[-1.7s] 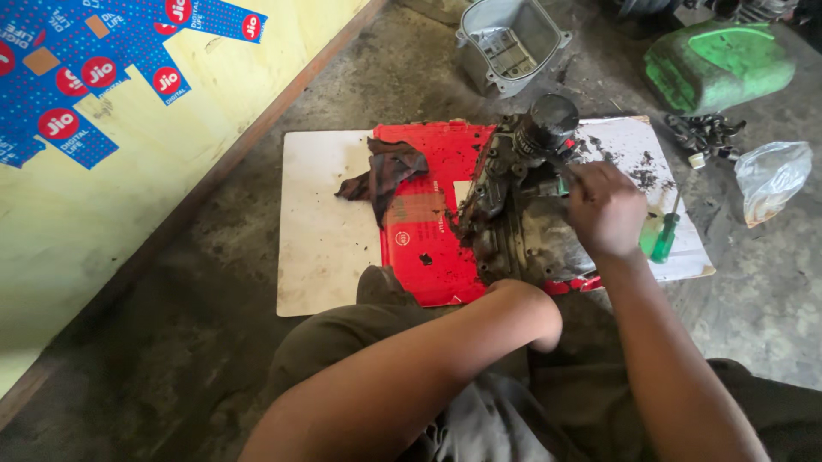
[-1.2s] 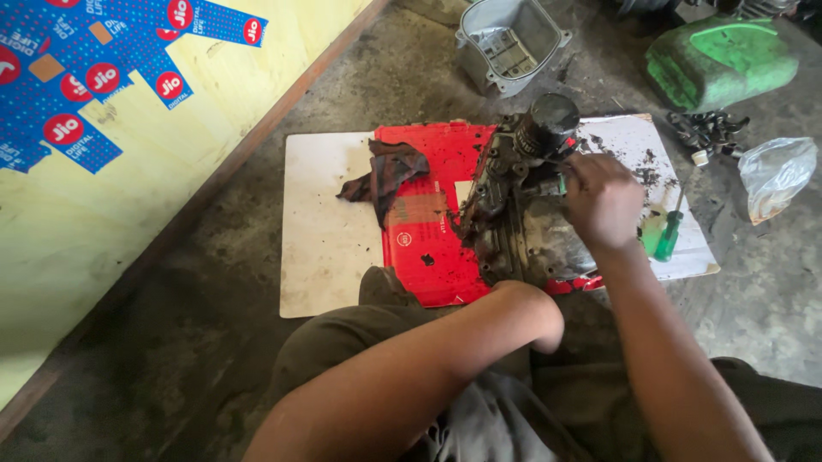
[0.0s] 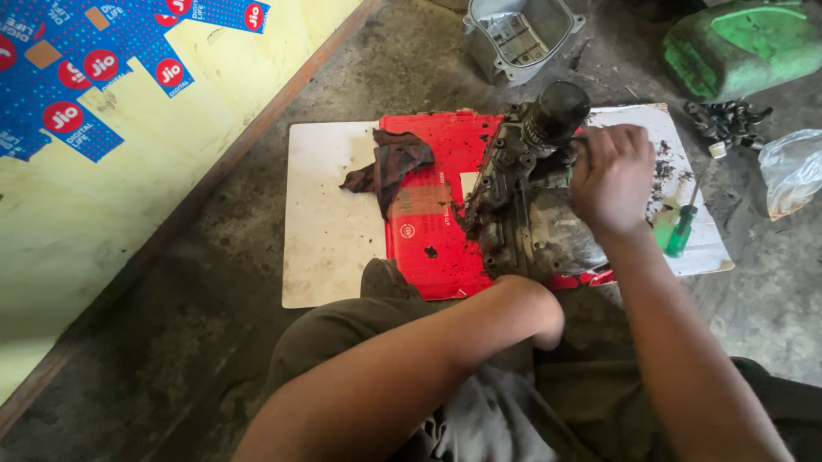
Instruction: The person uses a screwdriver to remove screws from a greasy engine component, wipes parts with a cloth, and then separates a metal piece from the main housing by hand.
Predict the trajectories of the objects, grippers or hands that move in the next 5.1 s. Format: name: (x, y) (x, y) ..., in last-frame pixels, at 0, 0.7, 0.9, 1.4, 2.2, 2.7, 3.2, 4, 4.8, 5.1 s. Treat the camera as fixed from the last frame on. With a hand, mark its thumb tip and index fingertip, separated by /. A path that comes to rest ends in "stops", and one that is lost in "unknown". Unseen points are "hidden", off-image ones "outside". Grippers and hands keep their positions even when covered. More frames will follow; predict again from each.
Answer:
flat metal scraper blade: (577, 141) (574, 142) (571, 153) (563, 178) (616, 155) (585, 178) (571, 174) (678, 187) (595, 232) (599, 232)
right hand: (583, 143)/(588, 135) (584, 148)/(586, 140) (574, 161)/(576, 153) (593, 166)/(600, 167) (628, 159)/(641, 154) (624, 164)/(624, 176) (599, 166)/(594, 178) (702, 180)/(723, 172) (609, 247)/(605, 236) (622, 264)/(611, 245)

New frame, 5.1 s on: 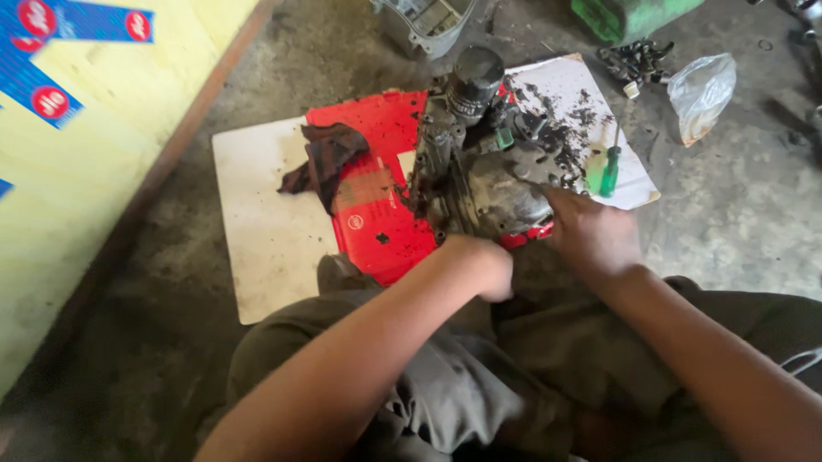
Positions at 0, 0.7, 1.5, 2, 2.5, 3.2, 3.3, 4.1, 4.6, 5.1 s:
flat metal scraper blade: (534, 185) (522, 205) (574, 172) (557, 175) (548, 184) (550, 155) (550, 150) (551, 146) (556, 140) (564, 154)
left hand: (506, 300)/(489, 284) (501, 290)/(482, 275) (475, 238)/(454, 227) (248, 134)/(161, 107) (531, 370)/(477, 322) (473, 212)/(446, 205) (470, 219)/(445, 209) (470, 229)/(456, 218) (473, 233)/(452, 217) (478, 234)/(451, 208)
right hand: (559, 211)/(547, 195) (532, 235)/(524, 210) (581, 187)/(575, 172) (563, 183)/(563, 173) (561, 193)/(562, 184) (563, 163)/(555, 153) (567, 161)/(556, 151) (557, 143)/(557, 139) (560, 134)/(562, 128) (576, 128)/(576, 130)

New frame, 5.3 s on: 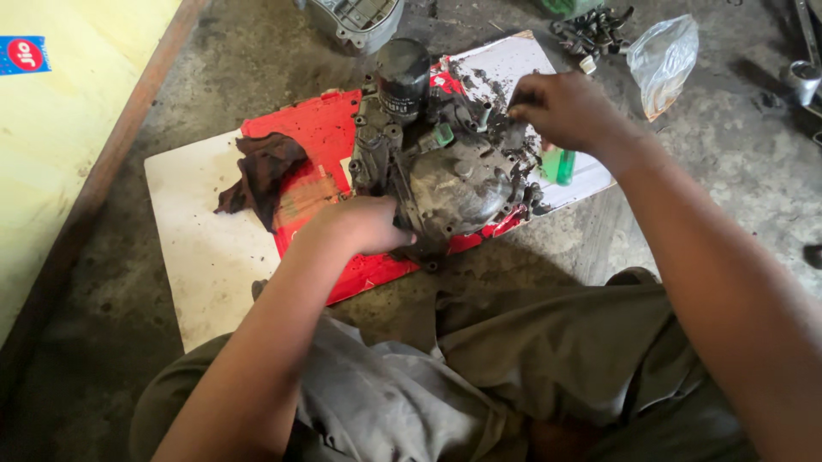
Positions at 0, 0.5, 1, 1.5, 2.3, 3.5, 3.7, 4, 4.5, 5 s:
flat metal scraper blade: (514, 131) (516, 140) (520, 145) (518, 153) (500, 125) (495, 107) (509, 96) (497, 91) (487, 148) (497, 109)
left hand: (411, 243)/(387, 221) (414, 242)/(389, 221) (414, 243)/(390, 224) (413, 247)/(392, 221) (402, 249)/(384, 230) (403, 244)/(387, 216) (405, 238)/(390, 217) (400, 239)/(390, 223) (407, 249)/(393, 233) (409, 251)/(389, 239)
right hand: (510, 112)/(515, 109) (518, 124)/(530, 120) (530, 114)/(546, 112) (527, 115)/(542, 105) (495, 116)/(504, 105) (495, 95)/(509, 82) (503, 85)/(508, 71) (507, 78)/(512, 70) (493, 127)/(497, 114) (494, 101)/(503, 92)

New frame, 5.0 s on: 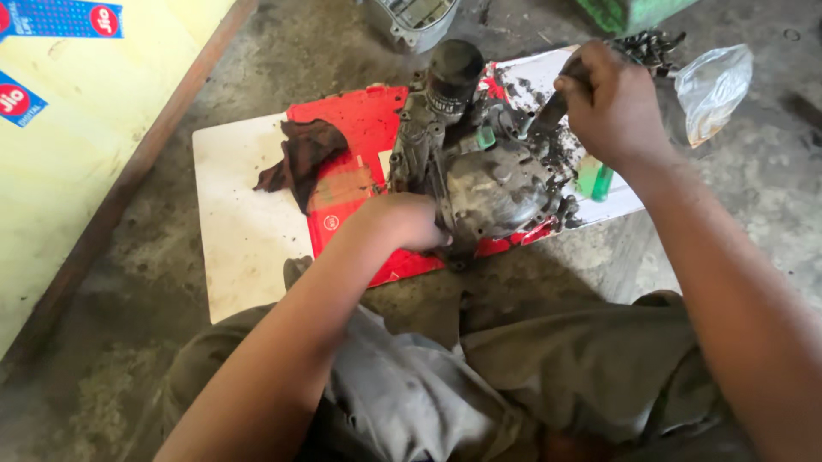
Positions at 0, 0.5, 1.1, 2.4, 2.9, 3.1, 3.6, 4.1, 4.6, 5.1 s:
flat metal scraper blade: (552, 112) (508, 174) (521, 166) (476, 185) (503, 157) (465, 187) (449, 183) (437, 168) (437, 175) (439, 182)
left hand: (445, 243)/(425, 229) (444, 241)/(427, 230) (443, 243)/(426, 224) (442, 243)/(427, 225) (415, 219)/(411, 215) (407, 217)/(401, 210) (421, 231)/(425, 222) (421, 234)/(429, 226) (441, 244)/(430, 228) (442, 242)/(433, 226)
right hand: (550, 104)/(561, 96) (517, 147)/(525, 147) (532, 145)/(543, 145) (476, 171)/(493, 162) (491, 161)/(510, 158) (470, 180)/(487, 174) (454, 194)/(463, 179) (446, 184)/(452, 171) (451, 186)/(453, 175) (459, 192)/(453, 182)

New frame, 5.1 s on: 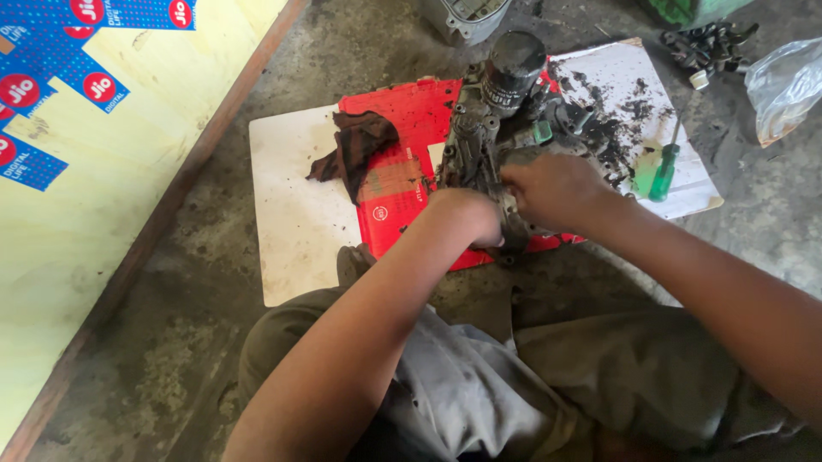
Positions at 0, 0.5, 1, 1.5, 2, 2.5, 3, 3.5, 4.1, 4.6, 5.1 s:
flat metal scraper blade: (496, 181) (490, 170) (488, 170) (489, 176) (490, 174) (495, 174) (490, 176) (505, 160) (522, 141) (515, 177) (527, 180)
left hand: (496, 243)/(485, 225) (497, 245)/(481, 226) (495, 246)/(479, 228) (496, 247)/(478, 231) (489, 241)/(476, 233) (491, 243)/(474, 233) (491, 239)/(474, 231) (490, 244)/(480, 232) (488, 259)/(478, 247) (493, 261)/(482, 248) (496, 256)/(483, 243)
right hand: (517, 193)/(510, 181) (516, 183)/(512, 172) (516, 183)/(511, 172) (523, 198)/(506, 177) (517, 207)/(509, 184) (518, 207)/(508, 190) (520, 204)/(507, 184) (514, 183)/(507, 167) (538, 148)/(545, 140) (527, 183)/(530, 173) (531, 162)/(546, 157)

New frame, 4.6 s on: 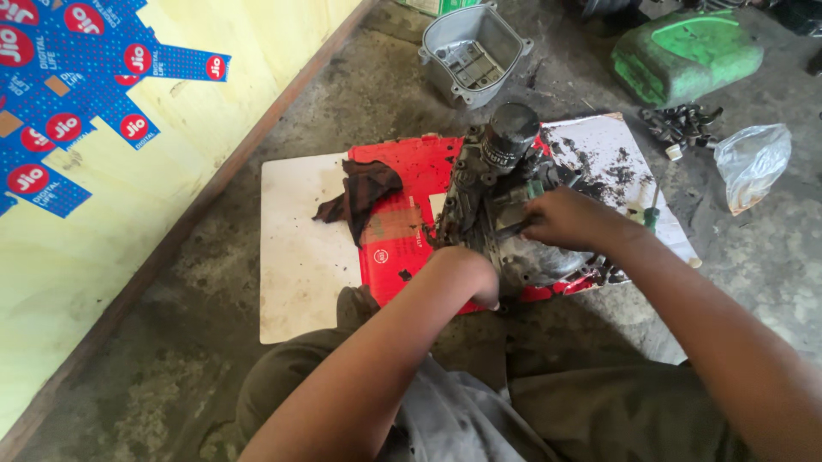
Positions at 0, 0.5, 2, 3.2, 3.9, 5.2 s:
flat metal scraper blade: (512, 228) (524, 233) (639, 163) (598, 185) (610, 151) (604, 202)
left hand: (490, 308)/(480, 294) (493, 304)/(481, 289) (498, 303)/(483, 284) (498, 304)/(482, 283) (496, 297)/(478, 279) (495, 293)/(477, 277)
right hand: (524, 235)/(526, 225) (529, 216)/(542, 212) (635, 173)/(647, 174) (618, 185)/(633, 178) (613, 153)/(628, 154) (625, 186)/(640, 191)

